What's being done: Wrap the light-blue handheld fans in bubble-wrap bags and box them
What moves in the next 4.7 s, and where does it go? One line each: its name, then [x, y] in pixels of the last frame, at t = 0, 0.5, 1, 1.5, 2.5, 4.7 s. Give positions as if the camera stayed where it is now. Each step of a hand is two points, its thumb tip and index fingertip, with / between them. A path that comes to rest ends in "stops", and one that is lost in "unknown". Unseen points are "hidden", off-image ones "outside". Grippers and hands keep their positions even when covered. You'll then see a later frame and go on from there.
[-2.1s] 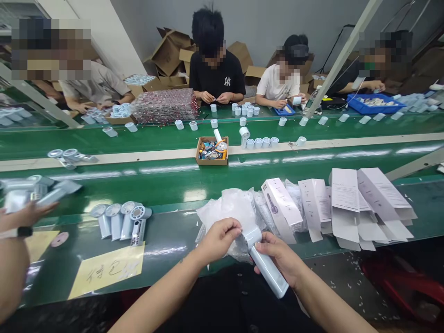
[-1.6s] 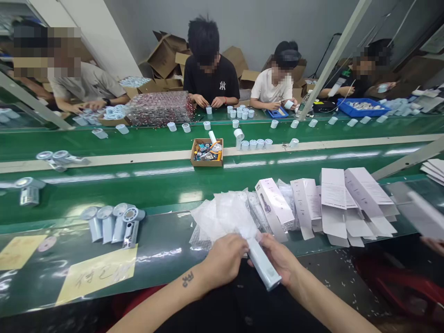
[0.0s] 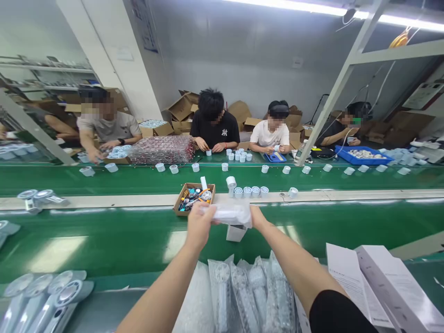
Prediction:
light-blue handheld fan: [225, 214] [239, 217] hidden hidden hidden hidden
bubble-wrap bag: [229, 214] [239, 216] hidden hidden hidden hidden
white product box: [237, 230] [236, 228] [244, 218] [284, 221] stops
white product box: hidden hidden [353, 281] [353, 301] hidden [230, 225]
bubble-wrapped light-blue fan: [221, 294] [221, 294] [221, 294] [221, 294] [191, 228] [225, 228]
bubble-wrapped light-blue fan: hidden hidden hidden hidden [217, 302] [121, 228]
left hand: [212, 208]/[205, 208] [239, 210]/[242, 210] [244, 230]/[251, 222] [255, 306]/[258, 300] [179, 226]/[173, 212] [97, 232]/[89, 229]
right hand: [237, 210]/[238, 208] [236, 208]/[236, 210] [272, 211]/[269, 204] [345, 301]/[338, 306] unknown

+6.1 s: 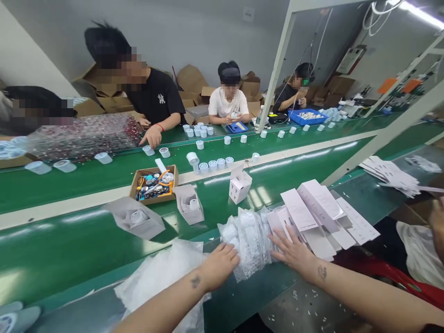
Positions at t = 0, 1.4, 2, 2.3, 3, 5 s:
white product box: [281, 227] [211, 260] [216, 245] [215, 240] [81, 233] [125, 218]
bubble-wrapped light-blue fan: hidden [129, 282] [213, 239] [215, 243] hidden hidden
bubble-wrapped light-blue fan: hidden [246, 237] [246, 237] [246, 237] [246, 237] [214, 265]
right hand: [286, 258]/[266, 255] [220, 264]/[217, 230] [215, 266]/[216, 236] [245, 251]/[237, 226] unknown

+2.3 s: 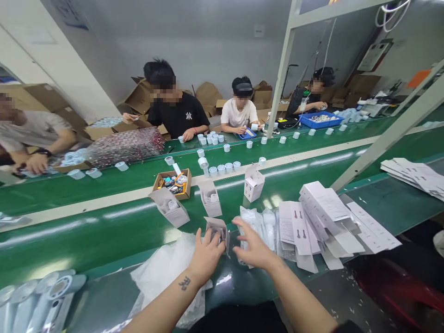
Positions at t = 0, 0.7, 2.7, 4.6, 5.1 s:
white product box: [217, 235] [115, 220] [146, 210] stops
white product box: hidden hidden hidden [131, 262] [80, 233]
white product box: hidden hidden [300, 229] [300, 229] [264, 251]
bubble-wrapped light-blue fan: [248, 227] [248, 227] [210, 252] hidden hidden
left hand: [219, 251]/[224, 244] [119, 224]/[122, 225] [192, 245]/[199, 240] [139, 260]/[138, 276] [80, 241]/[83, 247]

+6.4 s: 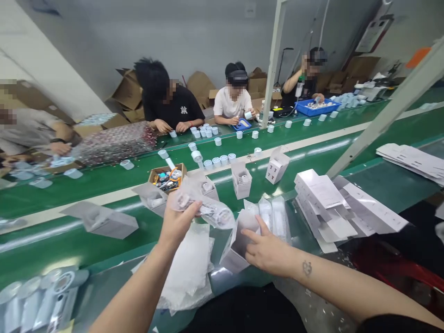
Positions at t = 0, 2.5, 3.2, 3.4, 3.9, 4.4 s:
white product box: [239, 243] [155, 234] [79, 230] [92, 226] stops
white product box: hidden [199, 242] [211, 215] [220, 214] [272, 231] [272, 229]
bubble-wrapped light-blue fan: [253, 213] [253, 213] [253, 213] [253, 213] [253, 213] [232, 213]
left hand: [205, 203]/[199, 198] [115, 272]/[115, 262] [107, 219]/[98, 228] [205, 219]/[206, 211] [237, 235]/[244, 231] [229, 212]/[230, 209]
right hand: [252, 252]/[252, 260] [234, 245]/[240, 242] [229, 211]/[243, 195] [221, 204]/[236, 193] [272, 233]/[282, 211] [275, 243]/[282, 221]

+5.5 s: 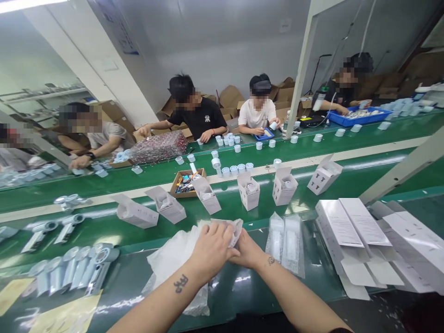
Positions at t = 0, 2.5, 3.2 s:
white product box: [234, 237] [127, 210] [127, 210]
white product box: [341, 236] hidden [281, 230]
bubble-wrapped light-blue fan: [276, 240] [276, 240] [221, 236]
left hand: [234, 248]/[229, 229] [227, 232]/[232, 235] [220, 234]/[218, 230]

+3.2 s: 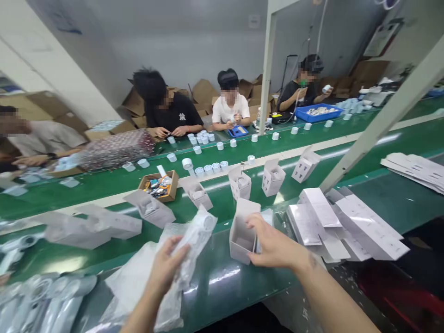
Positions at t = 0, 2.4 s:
white product box: [245, 233] [18, 245]
left hand: [190, 242]/[190, 238] [136, 243]/[142, 245]

